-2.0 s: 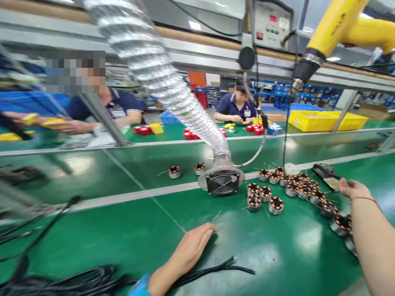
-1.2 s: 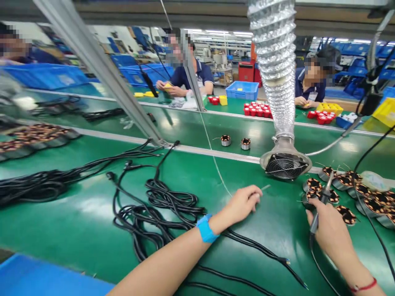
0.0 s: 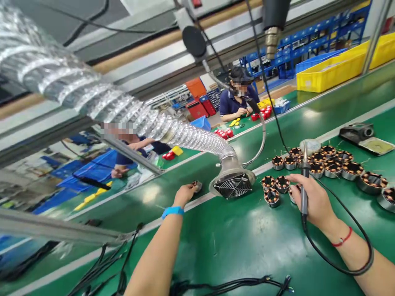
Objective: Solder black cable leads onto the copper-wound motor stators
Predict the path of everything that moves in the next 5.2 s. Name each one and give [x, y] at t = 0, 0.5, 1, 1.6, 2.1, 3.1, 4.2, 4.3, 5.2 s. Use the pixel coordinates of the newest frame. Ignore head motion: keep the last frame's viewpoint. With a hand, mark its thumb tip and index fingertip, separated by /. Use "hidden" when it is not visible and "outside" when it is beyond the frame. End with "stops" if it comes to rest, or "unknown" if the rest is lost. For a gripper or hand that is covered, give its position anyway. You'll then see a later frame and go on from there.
soldering iron: [304, 185] [324, 185] [287, 194] [265, 232] [265, 231] [269, 215] [256, 234] stops
solder wire: [142, 209] [142, 209] [202, 220] [183, 215] [184, 203] [187, 207] [184, 208] [184, 198] [189, 205]
copper-wound stator: hidden [263, 223] [314, 204] stops
copper-wound stator: [196, 187] [281, 239] [347, 202] stops
copper-wound stator: [272, 197] [272, 197] [273, 198] [262, 231] [260, 238] [264, 226] [257, 227] stops
left hand: [199, 186]/[197, 190] [280, 249]/[283, 242] [259, 214]/[255, 211] [246, 238]/[246, 244] [245, 238]/[248, 245] [254, 247]/[256, 248] [239, 252]/[245, 253] [238, 251]/[245, 257] [240, 243]/[240, 241]
right hand: [292, 187]/[288, 177] [305, 193]/[305, 181] [284, 201]/[277, 196] [263, 242]/[255, 239] [261, 250]/[252, 236] [262, 237]/[259, 217] [245, 241]/[243, 221] [244, 239]/[244, 219] [247, 247]/[248, 224]

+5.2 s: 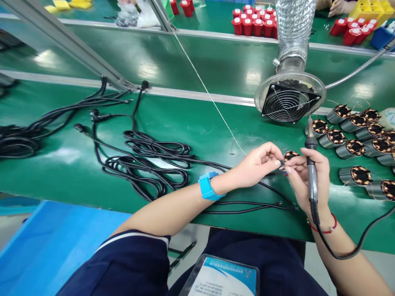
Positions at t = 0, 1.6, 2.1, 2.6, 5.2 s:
soldering iron: [312, 169] [329, 176] [324, 176] [321, 174] [328, 185]
solder wire: [210, 95] [208, 100] [211, 107] [212, 108] [218, 108]
left hand: [285, 163]/[280, 161] [273, 152]/[273, 156] [273, 151]/[272, 156] [273, 152]/[272, 156] [275, 159]/[275, 162]
right hand: [286, 170]/[301, 153] [326, 172]/[311, 169] [321, 172]/[308, 170] [321, 173]/[309, 169] [319, 181]/[316, 184]

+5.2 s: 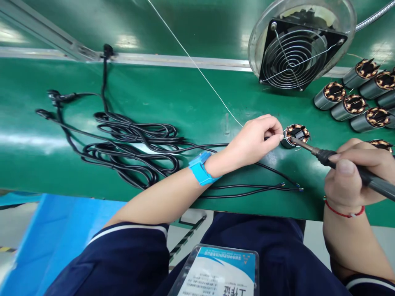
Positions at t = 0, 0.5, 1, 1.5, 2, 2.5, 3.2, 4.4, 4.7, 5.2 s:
soldering iron: [349, 167] [346, 167] [344, 168] [332, 148] [321, 146] [312, 147] [315, 149] [319, 143] [314, 143] [340, 181]
solder wire: [197, 67] [202, 71] [204, 72] [202, 70] [198, 66] [193, 63] [208, 62] [199, 62] [198, 63] [200, 69]
black power cable: [139, 132] [140, 132] [140, 132] [138, 132] [135, 134] [132, 133] [130, 134] [134, 134] [134, 134] [142, 133]

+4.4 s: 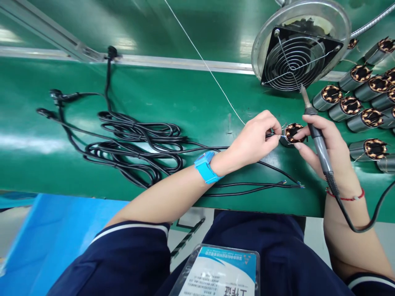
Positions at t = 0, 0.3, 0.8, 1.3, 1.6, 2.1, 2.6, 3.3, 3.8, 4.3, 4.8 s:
soldering iron: [318, 140] [314, 140] [339, 173] [337, 171] [336, 171] [335, 171] [328, 160] [319, 152] [313, 140] [301, 140] [313, 139]
solder wire: [206, 64] [207, 65] [211, 71] [215, 76] [216, 77] [216, 78] [215, 77] [208, 72] [166, 51] [195, 27] [176, 10]
copper-wound stator: [292, 134] [291, 134] [294, 134] [294, 134] [294, 134] [294, 134] [294, 134] [294, 134] [293, 135] [289, 145] [294, 145]
left hand: [273, 135]/[277, 139] [273, 135]/[277, 139] [273, 138]/[277, 140] [273, 137]/[277, 139] [273, 137]/[277, 139] [274, 137]/[277, 139] [275, 136]/[277, 139] [276, 137]/[279, 139] [277, 138]/[274, 138] [281, 141]/[278, 142] [285, 150]/[277, 155]
right hand: [293, 145]/[299, 118] [293, 136]/[302, 112] [321, 171]/[320, 162] [317, 168]/[317, 160] [317, 168]/[318, 162] [316, 170]/[317, 163] [307, 159]/[323, 132] [293, 159]/[311, 132] [290, 146]/[300, 119] [280, 149]/[288, 124] [289, 146]/[296, 128]

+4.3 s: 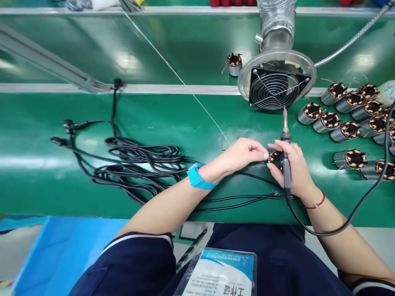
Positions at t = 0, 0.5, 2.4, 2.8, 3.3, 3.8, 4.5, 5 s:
soldering iron: [286, 156] [295, 156] [341, 159] [363, 152] [345, 152] [341, 148] [295, 157] [298, 150]
solder wire: [186, 86] [171, 80] hidden [227, 72] [164, 48] [155, 42] [141, 51] [183, 59]
copper-wound stator: [276, 160] [280, 161] [245, 126] stops
copper-wound stator: [235, 64] [235, 64] hidden [297, 134] [313, 125] stops
copper-wound stator: hidden [252, 56] hidden [316, 148] [323, 144] [331, 141] [280, 155] [284, 155]
left hand: [269, 157]/[267, 158] [272, 166]/[266, 170] unknown
right hand: [268, 164]/[272, 143] [277, 161]/[280, 147] [324, 158]/[339, 139] [333, 149]/[364, 132] [319, 152]/[342, 134] [326, 146]/[336, 129] [286, 168]/[279, 149] [278, 164]/[283, 146]

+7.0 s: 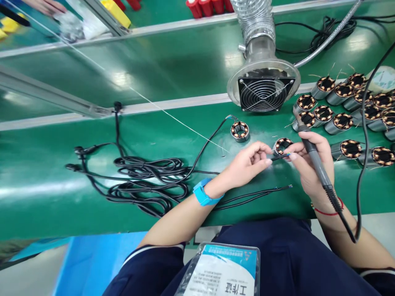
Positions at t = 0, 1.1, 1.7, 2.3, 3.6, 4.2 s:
soldering iron: [316, 160] [308, 149] [308, 160] [304, 168] [303, 166] [298, 163]
solder wire: [157, 107] [164, 110] [166, 111] [179, 116] [178, 114] [172, 110]
left hand: [272, 159]/[270, 157] [267, 155]/[267, 160] [259, 145]/[259, 150] [258, 143]/[257, 149] [258, 144]/[258, 148] [257, 142]/[259, 147]
right hand: [288, 155]/[299, 136] [287, 153]/[295, 132] [295, 162]/[299, 143] [290, 168]/[288, 160] [292, 166]/[290, 156] [285, 162]/[292, 143]

